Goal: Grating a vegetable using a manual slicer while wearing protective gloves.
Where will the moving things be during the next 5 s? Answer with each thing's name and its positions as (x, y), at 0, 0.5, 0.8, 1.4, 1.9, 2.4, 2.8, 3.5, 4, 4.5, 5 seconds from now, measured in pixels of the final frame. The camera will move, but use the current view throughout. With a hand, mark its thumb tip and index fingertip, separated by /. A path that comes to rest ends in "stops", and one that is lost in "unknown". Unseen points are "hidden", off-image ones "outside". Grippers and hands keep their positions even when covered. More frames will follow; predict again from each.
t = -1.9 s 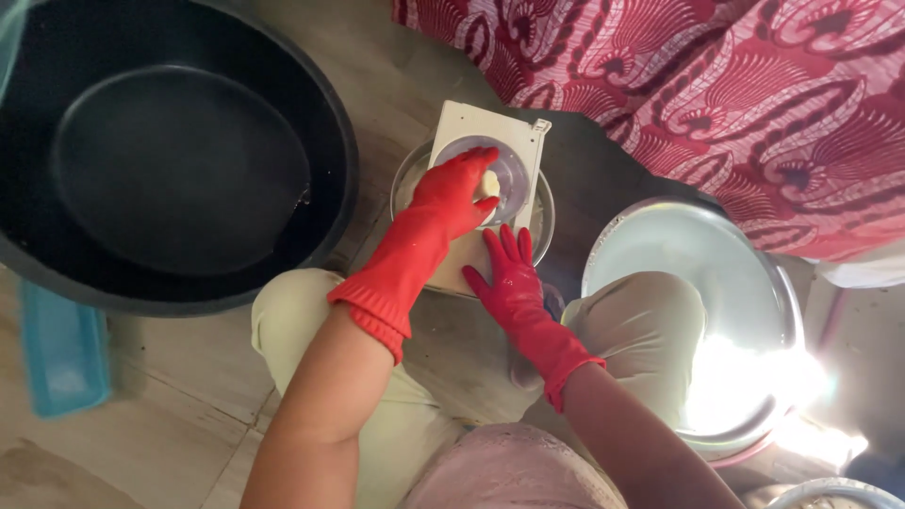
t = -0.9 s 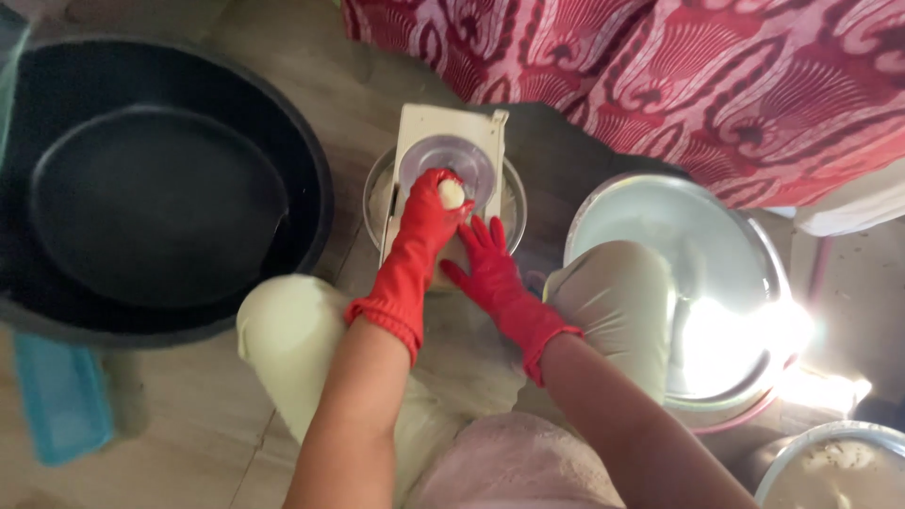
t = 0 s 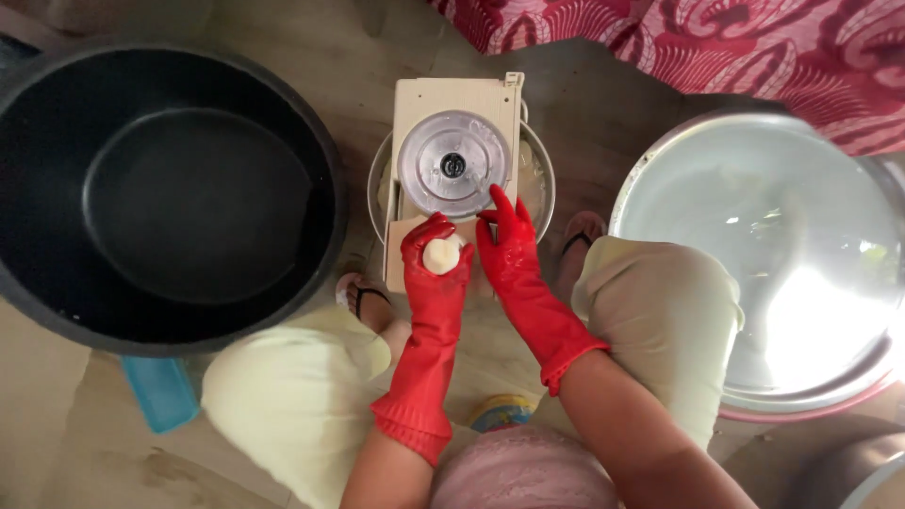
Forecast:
peeled white potato: (441, 256) (450, 244) (455, 170) (452, 173) (449, 167) (451, 168) (459, 178) (446, 200) (447, 190) (454, 165) (455, 160)
left hand: (475, 241)/(445, 227) (490, 234)/(457, 214) (492, 171)/(459, 149) (487, 174)/(457, 153) (487, 168)/(452, 147) (488, 166)/(455, 146) (498, 178)/(464, 156) (486, 197)/(450, 174) (487, 186)/(451, 166) (493, 174)/(467, 141) (494, 143)/(471, 141)
right hand: (481, 223)/(494, 184) (491, 198)/(532, 173) stops

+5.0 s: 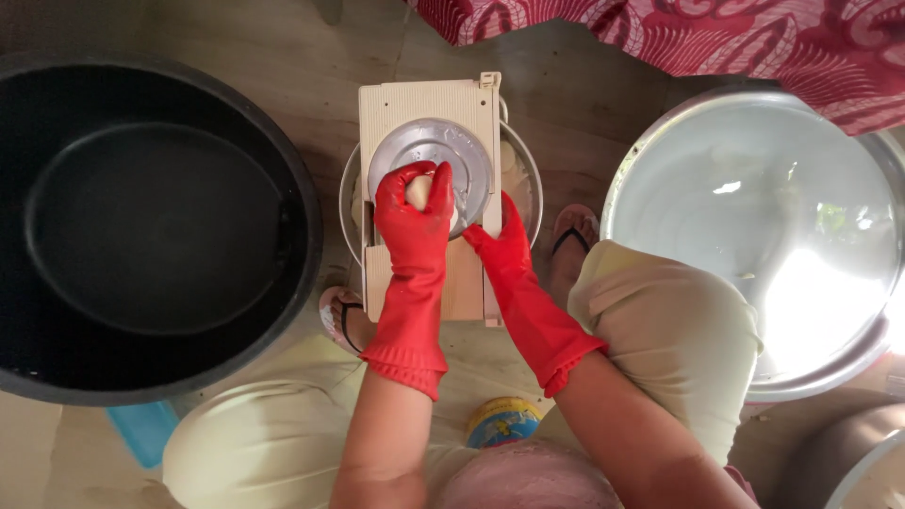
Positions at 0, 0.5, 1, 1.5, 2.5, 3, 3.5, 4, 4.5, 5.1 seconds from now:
peeled white potato: (421, 192) (418, 229) (435, 271) (439, 274) (431, 207) (430, 202) (435, 201) (426, 194) (427, 196) (428, 213)
left hand: (460, 171)/(436, 172) (448, 229)/(400, 183) (473, 291)/(428, 232) (476, 275)/(448, 255) (470, 205)/(430, 185) (468, 197)/(429, 181) (475, 198)/(439, 181) (468, 195)/(431, 179) (469, 198)/(427, 182) (469, 208)/(428, 190)

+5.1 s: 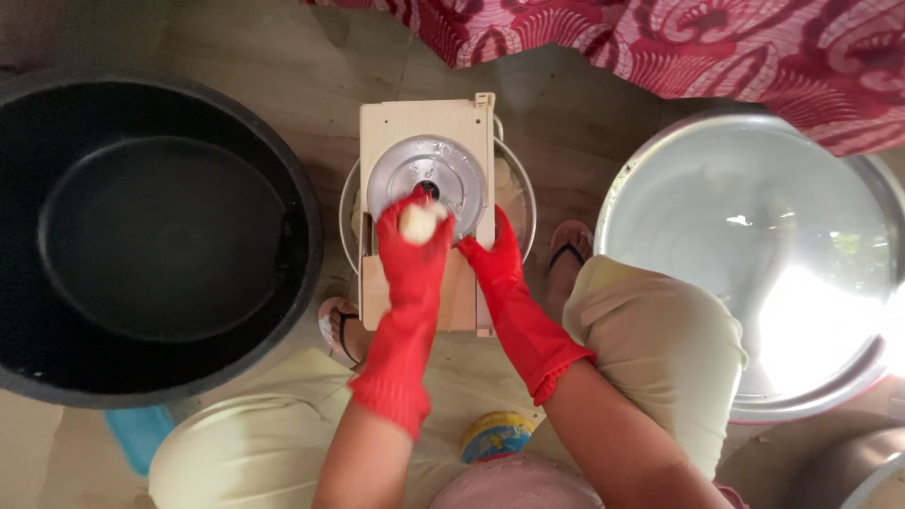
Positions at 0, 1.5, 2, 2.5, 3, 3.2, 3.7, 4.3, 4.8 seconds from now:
peeled white potato: (419, 222) (424, 216) (434, 259) (406, 272) (416, 288) (419, 224) (420, 232) (416, 199) (419, 202)
left hand: (459, 217)/(419, 200) (450, 222)/(421, 183) (436, 283)/(432, 237) (439, 259)/(405, 244) (448, 274)/(409, 258) (455, 219)/(413, 204) (456, 220)/(417, 204) (455, 198)/(419, 180) (451, 195)/(417, 179)

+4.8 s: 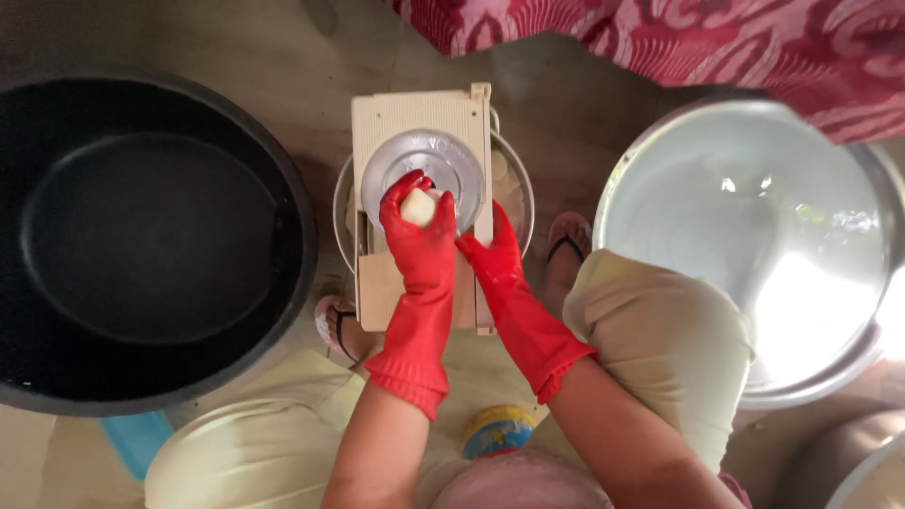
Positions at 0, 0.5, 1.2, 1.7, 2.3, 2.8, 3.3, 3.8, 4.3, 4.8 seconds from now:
peeled white potato: (419, 206) (411, 206) (415, 264) (412, 207) (433, 236) (431, 287) (433, 287) (435, 234) (431, 278) (432, 278)
left hand: (452, 200)/(417, 183) (451, 200)/(411, 185) (454, 246)/(412, 230) (448, 206)/(397, 170) (432, 264)/(427, 217) (436, 292)/(413, 263) (441, 292)/(427, 256) (444, 252)/(424, 211) (432, 283)/(417, 253) (431, 282)/(418, 250)

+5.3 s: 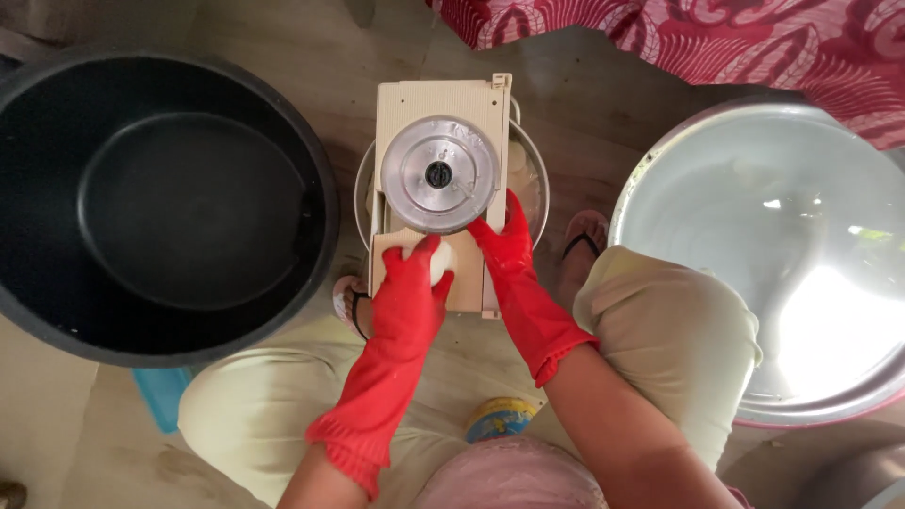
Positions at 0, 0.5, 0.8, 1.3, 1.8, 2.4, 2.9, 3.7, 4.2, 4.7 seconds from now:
peeled white potato: (438, 260) (437, 254) (446, 180) (441, 189) (446, 199) (444, 189) (438, 194) (441, 232) (428, 238) (444, 265)
left hand: (450, 268)/(437, 233) (449, 263)/(436, 227) (456, 200)/(439, 167) (453, 199)/(427, 167) (457, 210)/(438, 177) (461, 202)/(443, 168) (456, 204)/(437, 169) (445, 252)/(447, 237) (450, 222)/(440, 207) (466, 246)/(468, 233)

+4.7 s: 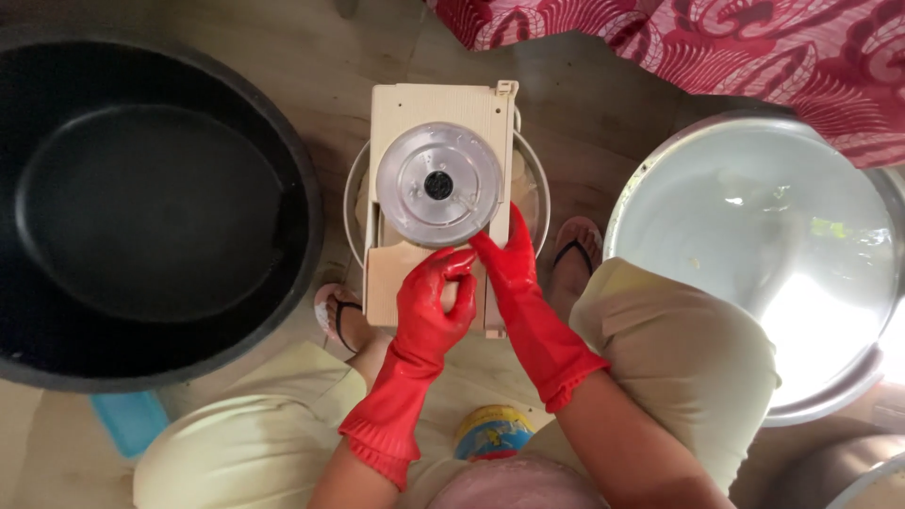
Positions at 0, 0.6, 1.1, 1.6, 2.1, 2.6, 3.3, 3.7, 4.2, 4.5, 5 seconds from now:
peeled white potato: (450, 293) (455, 272) (451, 281) (452, 289) (444, 294) (439, 287) (436, 218) (435, 276) (434, 281) (435, 194) (434, 193)
left hand: (472, 271)/(475, 258) (475, 250)/(474, 247) (472, 255)/(471, 255) (473, 261)/(473, 265) (471, 266)/(465, 264) (460, 262)/(458, 263) (456, 201)/(456, 205) (454, 247)/(455, 251) (452, 251)/(454, 255) (453, 178)/(453, 181) (456, 175)/(453, 180)

